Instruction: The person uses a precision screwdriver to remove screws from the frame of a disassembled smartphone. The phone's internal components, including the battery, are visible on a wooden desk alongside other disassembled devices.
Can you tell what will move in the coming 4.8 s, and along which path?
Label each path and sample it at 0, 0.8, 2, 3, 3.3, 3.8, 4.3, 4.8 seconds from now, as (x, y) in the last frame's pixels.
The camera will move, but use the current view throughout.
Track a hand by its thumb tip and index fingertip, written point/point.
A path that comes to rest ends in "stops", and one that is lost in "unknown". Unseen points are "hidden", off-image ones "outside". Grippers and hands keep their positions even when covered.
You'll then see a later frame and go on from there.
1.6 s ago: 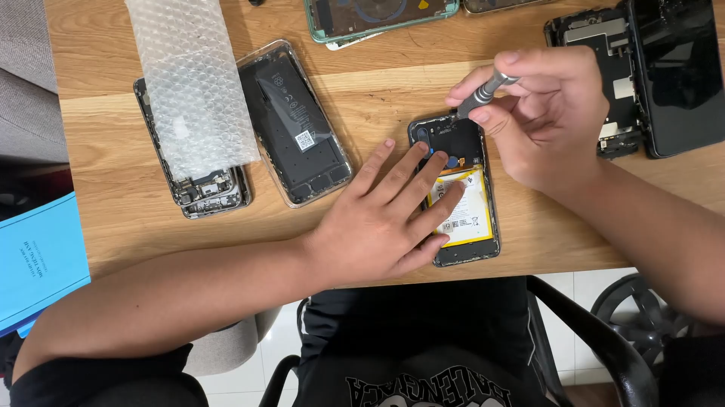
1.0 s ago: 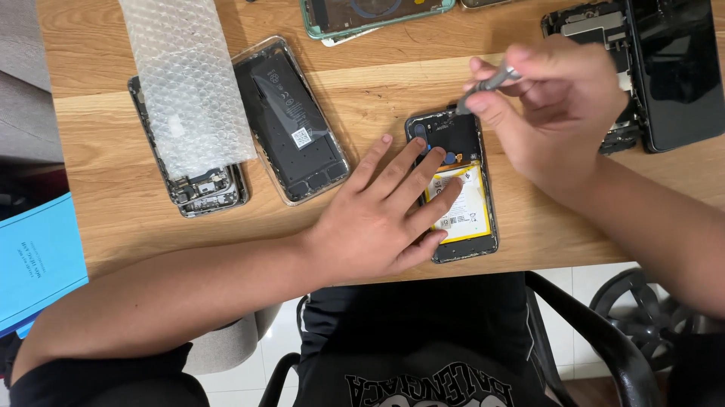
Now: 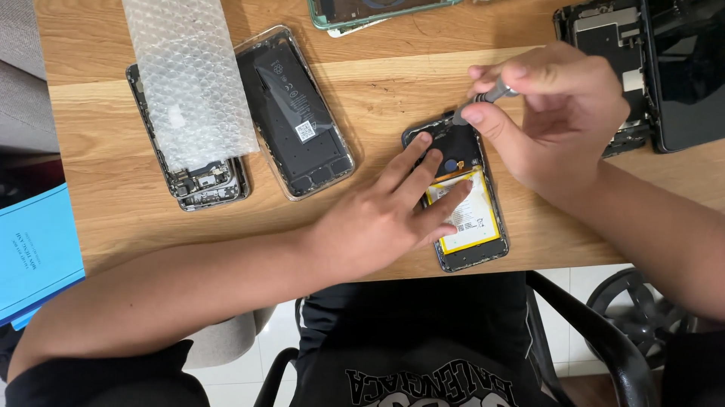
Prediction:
silver precision screwdriver: (483, 99) (485, 99) (482, 105) (502, 84) (504, 74) (496, 88) (505, 73) (507, 81)
opened black smartphone with yellow-edged battery: (457, 191) (456, 190) (456, 189) (470, 169) (468, 173) (468, 174) stops
left hand: (453, 233)/(463, 186) (448, 228)/(463, 186) (448, 226)/(465, 185) (448, 196)/(479, 165) (446, 198)/(479, 169) (449, 200)/(478, 169) (445, 201)/(477, 170) (432, 196)/(475, 172)
right hand: (466, 111)/(517, 77) (476, 102)/(520, 71) (468, 111)/(504, 107) (482, 84)/(516, 63) (525, 69)/(544, 42) (504, 92)/(519, 69) (505, 82)/(541, 40) (488, 98)/(554, 58)

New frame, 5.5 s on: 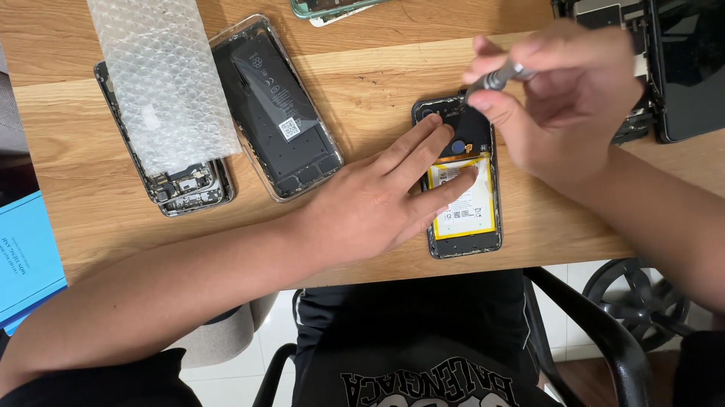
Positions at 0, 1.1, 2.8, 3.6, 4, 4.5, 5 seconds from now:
silver precision screwdriver: (496, 79) (492, 69) hidden (576, 208) (564, 201) (556, 203) (576, 194)
opened black smartphone with yellow-edged battery: (459, 176) (460, 176) (464, 134) stops
left hand: (433, 200)/(470, 174) (434, 203)/(473, 173) (444, 258)/(447, 260) (424, 197)/(442, 195) (427, 196)/(443, 194) (426, 197)/(442, 195) (421, 196)/(440, 195)
right hand: (473, 93)/(528, 55) (473, 87)/(524, 31) outside (553, 199)/(644, 212) (545, 196)/(628, 201) (542, 203)/(597, 198) (559, 191)/(644, 196)

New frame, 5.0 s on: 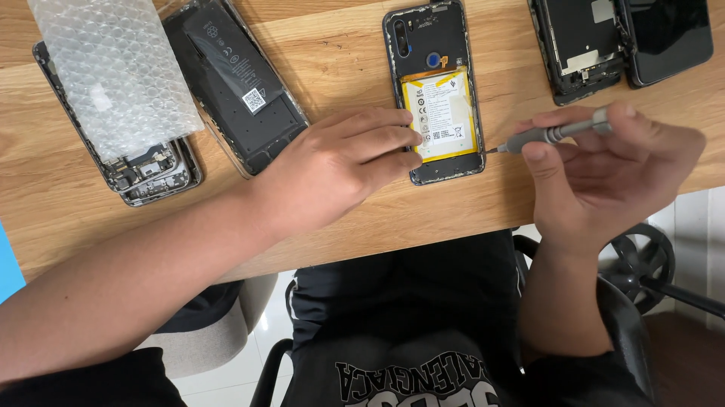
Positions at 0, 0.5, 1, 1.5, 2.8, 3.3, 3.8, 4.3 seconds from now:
silver precision screwdriver: (551, 135) (540, 148) (538, 144) (536, 149) (532, 134) (533, 135) (533, 132) (533, 139)
right hand: (534, 136)/(617, 124) (517, 139)/(581, 129) (528, 141)/(586, 129) (540, 151)/(585, 133) (497, 144)/(584, 117) (519, 138)/(576, 112) (518, 140)/(587, 108) (498, 143)/(588, 126)

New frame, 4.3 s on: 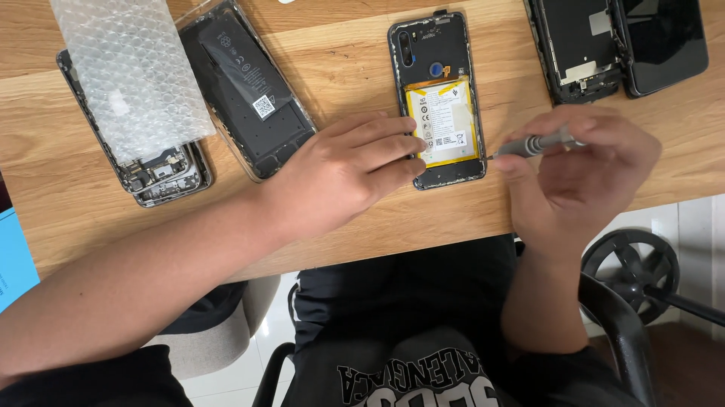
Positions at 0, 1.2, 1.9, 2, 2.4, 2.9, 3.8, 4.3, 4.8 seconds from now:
silver precision screwdriver: (534, 145) (535, 140) (541, 149) (542, 152) (552, 137) (536, 141) (540, 150) stops
right hand: (500, 149)/(586, 133) (511, 149)/(585, 129) (506, 149)/(599, 140) (526, 149)/(601, 140) (533, 143)/(608, 122) (495, 156)/(585, 125) (532, 150)/(598, 143) stops

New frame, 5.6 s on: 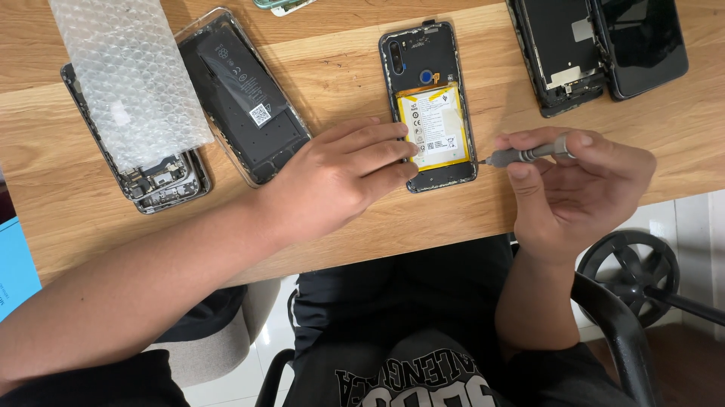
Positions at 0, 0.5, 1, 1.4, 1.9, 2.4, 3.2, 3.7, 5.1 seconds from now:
silver precision screwdriver: (526, 154) (514, 161) (519, 147) (525, 143) (515, 167) (521, 171) (520, 161) (535, 140) (531, 111)
left hand: (397, 170)/(410, 168) (399, 170)/(411, 168) (432, 188)/(457, 169) (429, 196)/(466, 171) (425, 193)/(464, 166) (423, 192)/(464, 167) (423, 193)/(464, 168) (425, 195)/(463, 171) (429, 193)/(459, 171)
right hand: (518, 154)/(579, 147) (496, 164)/(547, 149) (488, 160)/(562, 134) (502, 153)/(572, 124) (503, 173)/(545, 162) (511, 176)/(574, 172) (490, 178)/(568, 153) (509, 150)/(586, 124) (515, 117)/(574, 66)

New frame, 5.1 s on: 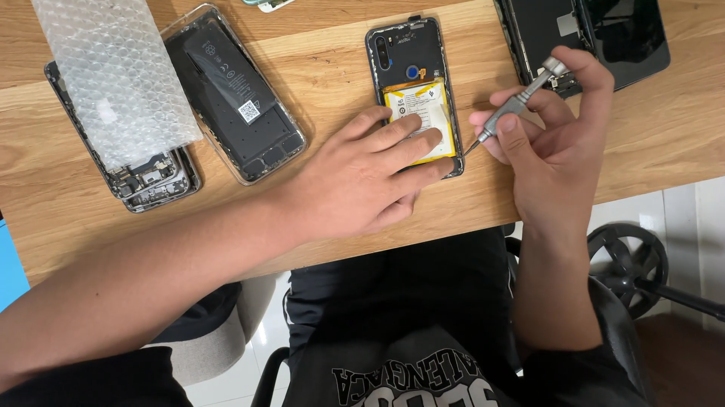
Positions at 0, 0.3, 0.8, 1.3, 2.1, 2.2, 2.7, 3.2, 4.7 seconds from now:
silver precision screwdriver: (515, 104) (507, 102) (514, 99) (494, 103) (544, 103) (535, 111) (518, 123) (470, 172) (455, 177)
left hand: (418, 188)/(447, 165) (419, 189)/(452, 163) (432, 183)/(442, 156) (445, 171)/(439, 166) (288, 38)/(297, 68) (278, 42)/(295, 70) (290, 37)/(309, 64) (402, 167)/(421, 148) (402, 167)/(421, 144)
right hand: (500, 111)/(557, 59) (495, 106)/(543, 53) (505, 106)/(542, 50) (485, 118)/(530, 54) (534, 110)/(604, 58) (523, 119)/(595, 66) (500, 137)/(571, 82) (448, 180)/(496, 159) (441, 175)/(484, 171)

